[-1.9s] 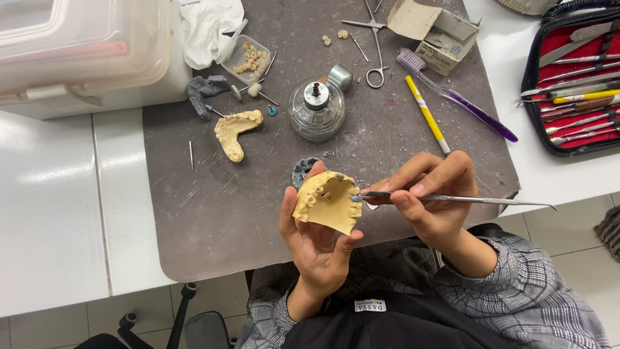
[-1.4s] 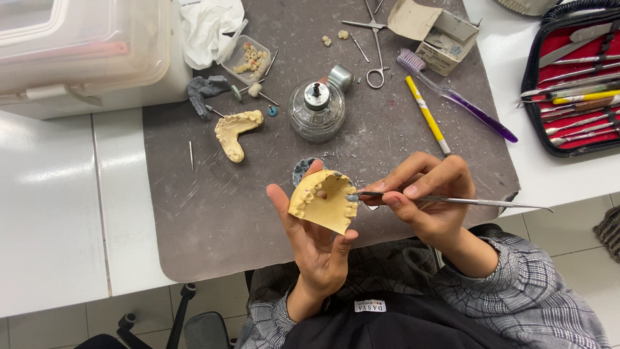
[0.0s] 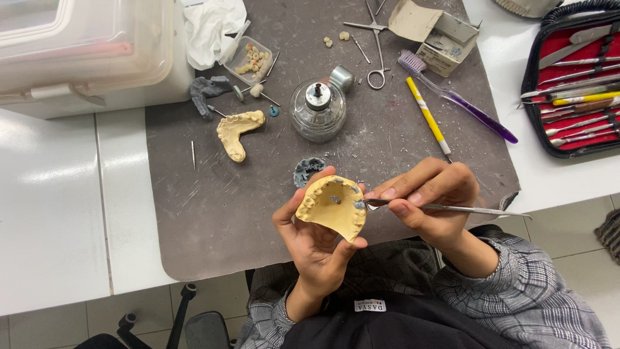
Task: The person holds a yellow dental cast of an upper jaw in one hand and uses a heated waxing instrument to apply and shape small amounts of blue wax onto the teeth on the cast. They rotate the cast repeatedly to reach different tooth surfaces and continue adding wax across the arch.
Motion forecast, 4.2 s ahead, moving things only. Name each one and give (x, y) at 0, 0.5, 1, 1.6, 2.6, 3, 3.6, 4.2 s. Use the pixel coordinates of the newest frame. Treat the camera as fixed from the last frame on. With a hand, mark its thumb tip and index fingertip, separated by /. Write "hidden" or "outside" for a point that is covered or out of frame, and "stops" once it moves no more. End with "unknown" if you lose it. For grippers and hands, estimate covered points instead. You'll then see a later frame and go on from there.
metal waxing instrument: (449, 207) (445, 205) (444, 219) (437, 235) (432, 256) (433, 262) (439, 262) (443, 264)
left hand: (363, 243)/(304, 191) (365, 244)/(306, 194) (348, 247)/(316, 186) (341, 245)/(320, 181) (313, 236)/(336, 177) (321, 240)/(331, 177) (327, 242)/(327, 177) (329, 246)/(326, 177)
right hand: (399, 203)/(418, 192) (399, 201)/(417, 192) (401, 214)/(422, 201) (383, 224)/(409, 214) (378, 239)/(407, 231) (375, 239)/(402, 235) (380, 241)/(401, 235) (383, 240)/(398, 230)

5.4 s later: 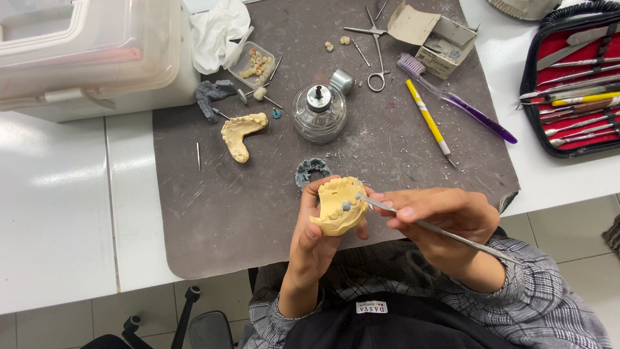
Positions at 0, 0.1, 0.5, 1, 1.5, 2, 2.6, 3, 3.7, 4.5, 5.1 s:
yellow upper jaw dental cast: (340, 206) (340, 206) (340, 205) (341, 204) (342, 205) (343, 207) (344, 214) (342, 215) (343, 214) (335, 214) (358, 214)
metal waxing instrument: (439, 230) (459, 236) (465, 255) (466, 249) (468, 245) (470, 245) (473, 251) (467, 274) (457, 253) (430, 242) (461, 208)
left hand: (312, 227)/(335, 178) (317, 231)/(333, 177) (321, 233)/(327, 176) (325, 233)/(328, 175) (322, 234)/(329, 175) (325, 235)/(328, 176) (327, 241)/(333, 176) (321, 241)/(331, 176) (335, 252)/(329, 179) (361, 241)/(308, 212) (365, 257)/(328, 221)
right hand: (396, 220)/(408, 206) (399, 229)/(407, 213) (397, 232)/(424, 220) (398, 227)/(423, 220) (398, 224)/(422, 219) (403, 224)/(424, 219) (409, 227)/(425, 230) (398, 241)/(426, 246) (473, 266)/(401, 236) (359, 239)/(398, 231) (391, 198)/(423, 205)

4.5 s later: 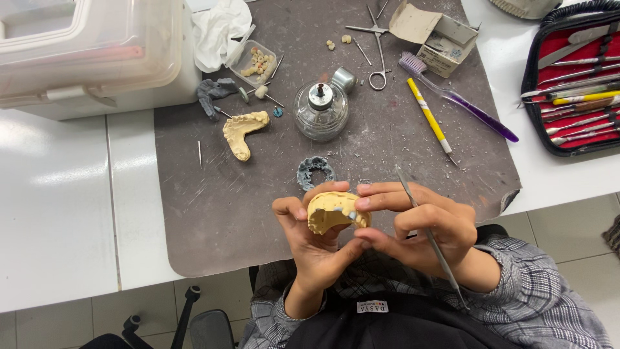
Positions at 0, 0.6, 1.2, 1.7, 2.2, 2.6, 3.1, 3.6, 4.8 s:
yellow upper jaw dental cast: (337, 212) (360, 212) (366, 219) (368, 209) (366, 204) (357, 203) (355, 203) (361, 208) (368, 212)
metal waxing instrument: (432, 239) (463, 206) (455, 214) (485, 187) (489, 177) (485, 190) (491, 118) (483, 190) (479, 200)
left hand: (362, 239)/(309, 210) (367, 255)/(329, 219) (391, 264)/(349, 179) (392, 248)/(357, 177) (386, 241)/(350, 175) (378, 248)/(341, 168) (375, 244)/(338, 171) (387, 248)/(347, 174) (400, 250)/(361, 178)
right hand: (361, 237)/(400, 228) (393, 196)/(425, 203) (388, 196)/(421, 206) (425, 151)/(434, 142) (412, 185)/(433, 168) (409, 198)/(425, 176) (405, 148)/(438, 130) (400, 188)/(427, 173) (387, 193)/(411, 180)

